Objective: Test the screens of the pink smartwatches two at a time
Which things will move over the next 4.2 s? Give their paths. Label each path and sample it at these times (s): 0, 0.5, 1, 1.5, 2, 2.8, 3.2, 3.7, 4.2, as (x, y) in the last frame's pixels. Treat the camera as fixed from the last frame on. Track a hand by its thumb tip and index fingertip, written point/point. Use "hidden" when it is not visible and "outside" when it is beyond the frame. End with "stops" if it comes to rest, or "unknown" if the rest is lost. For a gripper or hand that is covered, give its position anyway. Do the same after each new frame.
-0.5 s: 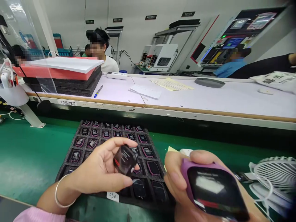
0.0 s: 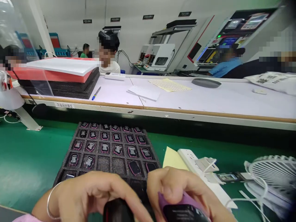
dark-cased smartwatch: (118, 212) (116, 164) (115, 142) (115, 141) (110, 135) (111, 134) (115, 135) (116, 137) (115, 126)
pink-cased smartwatch: (183, 210) (165, 161) (150, 134) (146, 136) (124, 138) (127, 136) (129, 135) (130, 137) (133, 127)
right hand: outside/(170, 205) (192, 181)/(146, 143) (156, 144)/(145, 122) (155, 139)/(141, 124) (131, 133)/(121, 128) (127, 142)/(124, 127) (128, 142)/(125, 128) (127, 141)/(125, 130) (139, 119)/(130, 116)

